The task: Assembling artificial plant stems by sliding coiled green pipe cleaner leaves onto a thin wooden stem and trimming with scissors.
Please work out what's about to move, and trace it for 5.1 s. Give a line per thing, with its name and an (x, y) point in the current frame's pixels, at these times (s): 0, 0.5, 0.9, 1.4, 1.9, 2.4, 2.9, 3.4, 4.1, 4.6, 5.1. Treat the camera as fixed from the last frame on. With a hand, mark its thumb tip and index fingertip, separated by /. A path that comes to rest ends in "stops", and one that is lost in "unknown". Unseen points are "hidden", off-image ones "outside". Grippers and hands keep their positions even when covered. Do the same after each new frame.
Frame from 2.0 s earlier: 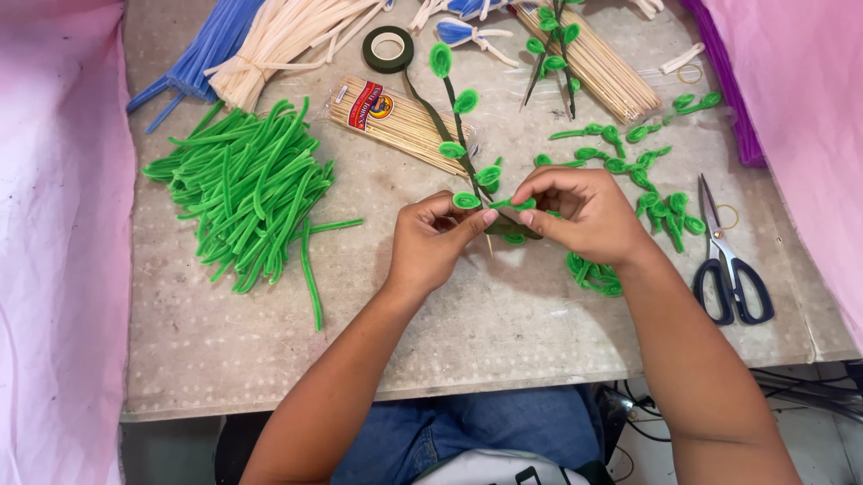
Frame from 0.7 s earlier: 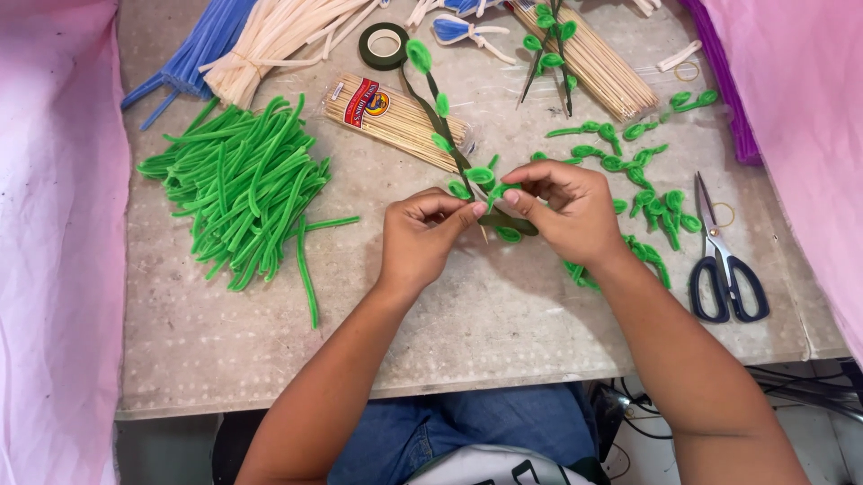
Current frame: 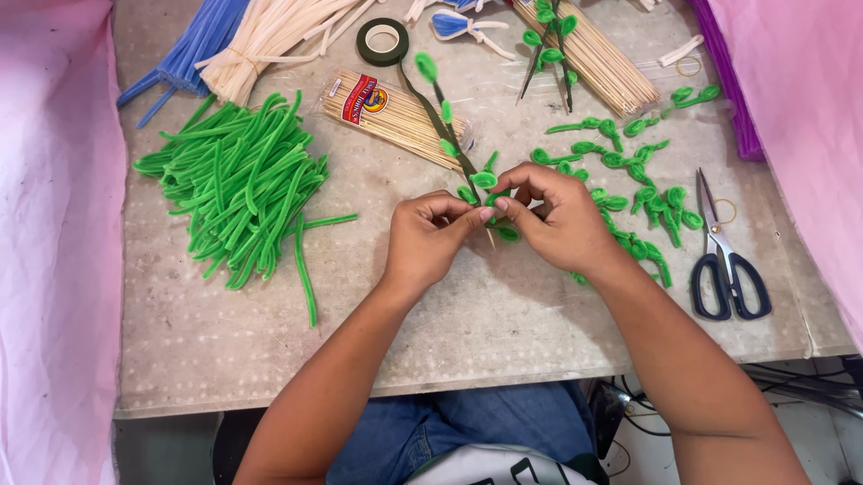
wooden stem with green pipe cleaner leaves: (458, 151) (451, 151) (450, 152) (457, 157) (448, 151) (449, 159) (447, 163) (442, 166) (433, 164) (433, 167) (421, 176)
coiled green pipe cleaner leaf: (496, 201) (492, 210) (493, 209) (495, 224) (481, 223) (486, 220) (488, 218) (488, 221) (489, 211) stops
left hand: (489, 210)/(484, 214) (486, 211)/(479, 216) (493, 217)/(487, 217) (487, 217)/(488, 208) (480, 208)/(450, 193) (481, 214)/(484, 203) (484, 217)/(480, 205) (488, 223)/(480, 211) (478, 216)/(472, 200) stops
right hand: (504, 199)/(499, 189) (496, 204)/(489, 196) (497, 206)/(495, 196) (499, 206)/(498, 194) (486, 214)/(485, 206) (491, 212)/(487, 203) (491, 217)/(489, 204) (491, 222)/(487, 212) (484, 222)/(485, 224) stops

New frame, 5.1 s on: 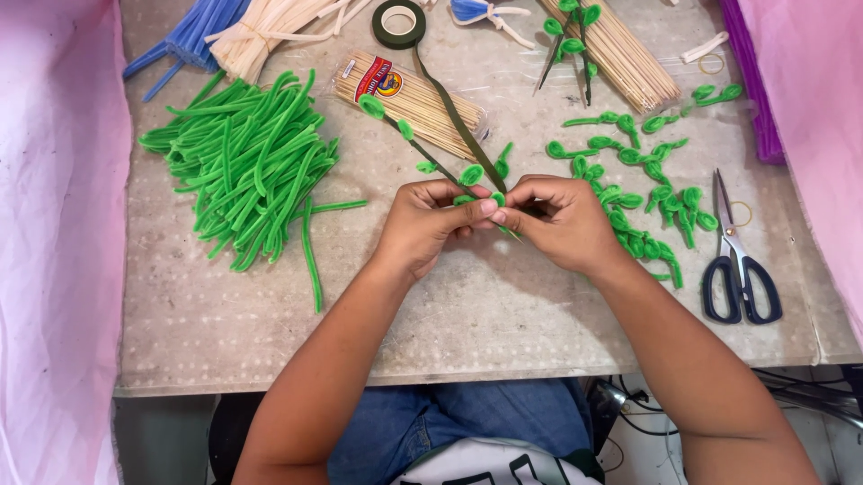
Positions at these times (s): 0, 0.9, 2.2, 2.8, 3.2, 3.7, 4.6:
wooden stem with green pipe cleaner leaves: (436, 163) (437, 157) (429, 146) (421, 167) (435, 157) (464, 137) (451, 134)
left hand: (493, 206)/(486, 195) (487, 198)/(483, 194) (505, 202)/(485, 182) (474, 189)/(467, 195) (495, 208)/(494, 198) (500, 206)/(490, 195) (489, 200)/(496, 200)
right hand: (492, 216)/(498, 214) (492, 218)/(493, 216) (506, 192)/(508, 205) (495, 197)/(504, 200) (502, 214)/(511, 233) (502, 218)/(507, 226) (505, 226)/(499, 239)

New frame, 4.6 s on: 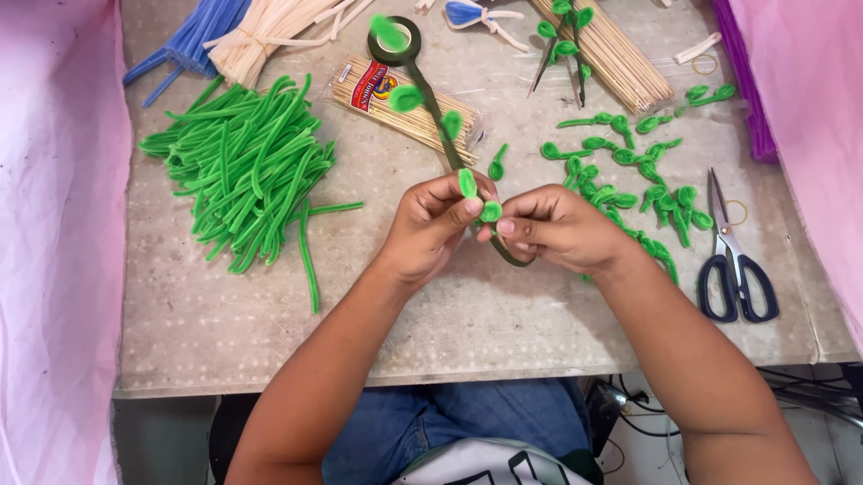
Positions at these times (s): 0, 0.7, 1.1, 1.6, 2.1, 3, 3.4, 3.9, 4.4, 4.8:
wooden stem with green pipe cleaner leaves: (444, 135) (454, 141) (420, 156) (416, 154) (412, 155) (421, 144) (427, 150) (457, 119) (440, 119) (417, 142)
left hand: (482, 200)/(489, 200) (489, 206)/(487, 189) (493, 199)/(486, 183) (472, 186)/(463, 184) (482, 198)/(471, 187) (498, 197)/(490, 194) (494, 200)/(494, 197) (503, 207)/(496, 196) (495, 194)/(498, 189) (501, 199)/(502, 191)
right hand: (498, 226)/(492, 239) (494, 215)/(513, 209) (487, 211)/(501, 211) (492, 210)/(492, 209) (496, 209)/(492, 216) (490, 208)/(501, 208) (505, 212)/(501, 215) (499, 223)/(499, 217) (493, 209)/(500, 214) (492, 214)/(499, 207)

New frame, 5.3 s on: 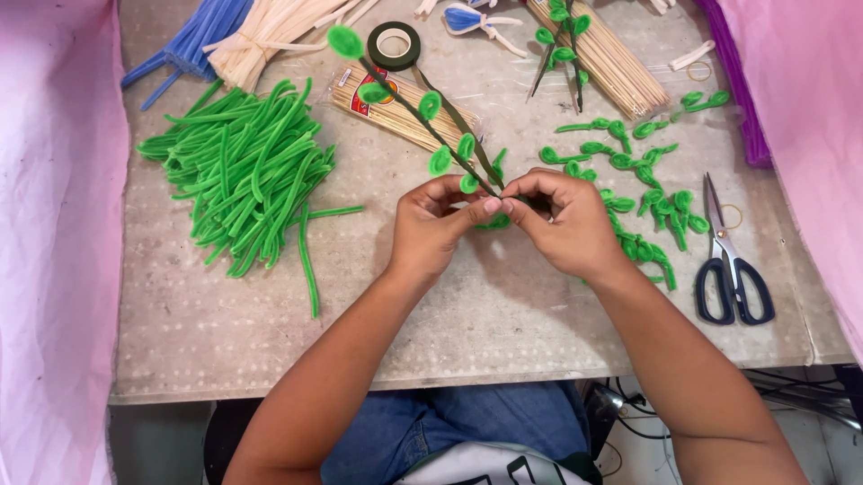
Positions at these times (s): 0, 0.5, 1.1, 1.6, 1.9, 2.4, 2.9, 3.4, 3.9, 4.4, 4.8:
wooden stem with green pipe cleaner leaves: (431, 131) (430, 116) (412, 131) (447, 106) (421, 132) (403, 155) (410, 182) (406, 179) (412, 178) (404, 178) (395, 174)
black-handled scissors: (725, 261) (725, 261) (725, 261) (725, 261) (725, 261) (725, 261) (725, 261) (725, 261) (726, 256) (720, 283) (653, 277)
left hand: (503, 205)/(491, 189) (502, 195)/(504, 189) (497, 193)/(514, 187) (494, 193)/(483, 167) (492, 193)/(483, 162) (478, 185)/(475, 178) (479, 188)/(469, 169) (468, 183)/(450, 177) (479, 196)/(463, 187) (477, 193)/(462, 184) (463, 183)/(449, 174)
right hand: (504, 207)/(503, 201) (497, 208)/(497, 224) (496, 211)/(494, 218) (496, 218)/(498, 210) (501, 204)/(508, 199) (498, 201)/(506, 201) (511, 188)/(515, 191) (671, 197)/(689, 198) (726, 290)/(754, 275) (719, 315)/(746, 278) (634, 338)/(677, 282)

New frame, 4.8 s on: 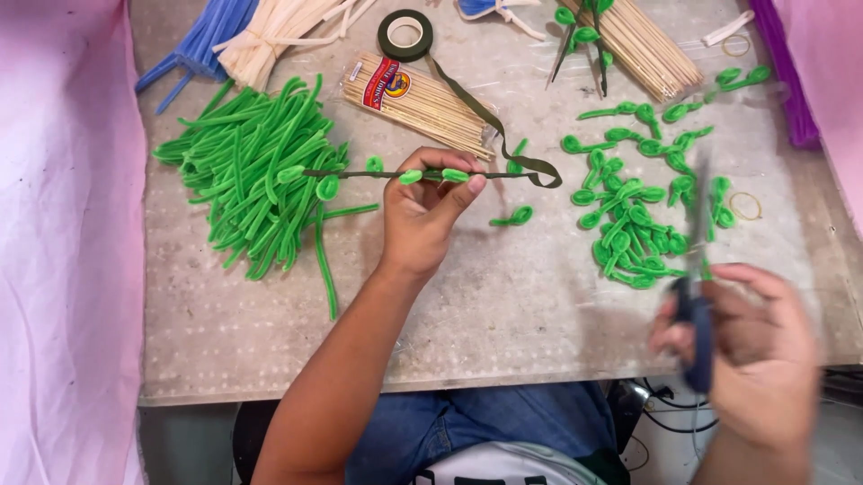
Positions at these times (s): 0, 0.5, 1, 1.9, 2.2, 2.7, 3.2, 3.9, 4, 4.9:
wooden stem with green pipe cleaner leaves: (409, 174) (408, 181) (414, 187) (412, 185) (414, 180) (437, 182) (438, 177) (408, 243) (403, 247) (471, 247)
black-handled scissors: (697, 283) (550, 282) (562, 267) (568, 269) (733, 255) (753, 260) stops
left hand: (481, 181)/(465, 172) (482, 182)/(464, 175) (491, 187)/(474, 182) (490, 186)/(471, 181) (491, 186)/(475, 180) (497, 195)/(482, 187) (505, 198)/(476, 151) (515, 215)/(526, 216) (510, 205)/(520, 214) (536, 236)/(538, 242)
right hand: (669, 339)/(715, 279) (595, 331)/(534, 277) (610, 309)/(542, 263) (580, 305)/(556, 262) (709, 271)/(747, 229) (721, 279)/(752, 286) (545, 207)/(549, 210) (551, 197)/(546, 206) (552, 198)/(544, 208) (558, 201)/(552, 203)

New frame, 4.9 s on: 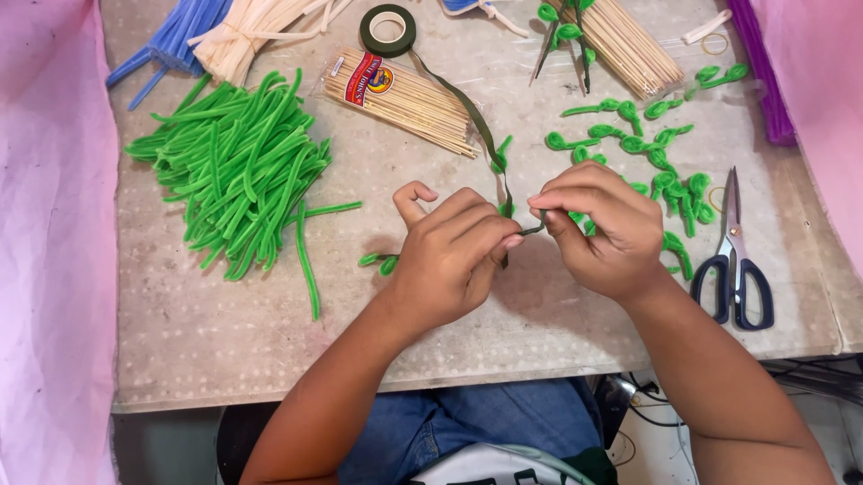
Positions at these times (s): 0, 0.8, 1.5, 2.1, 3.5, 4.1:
wooden stem with green pipe cleaner leaves: (452, 245) (428, 242) (395, 226) (402, 220) (419, 237) (404, 242)
left hand: (516, 233)/(519, 239) (497, 221)/(502, 228) (478, 213)/(482, 243) (491, 222)/(497, 245) (493, 216)/(480, 237) (474, 224)/(486, 248)
right hand: (539, 198)/(533, 200) (513, 224)/(518, 235) (514, 226)/(514, 232) (533, 222)/(524, 231) (525, 226)/(523, 232) (514, 218)/(510, 235)

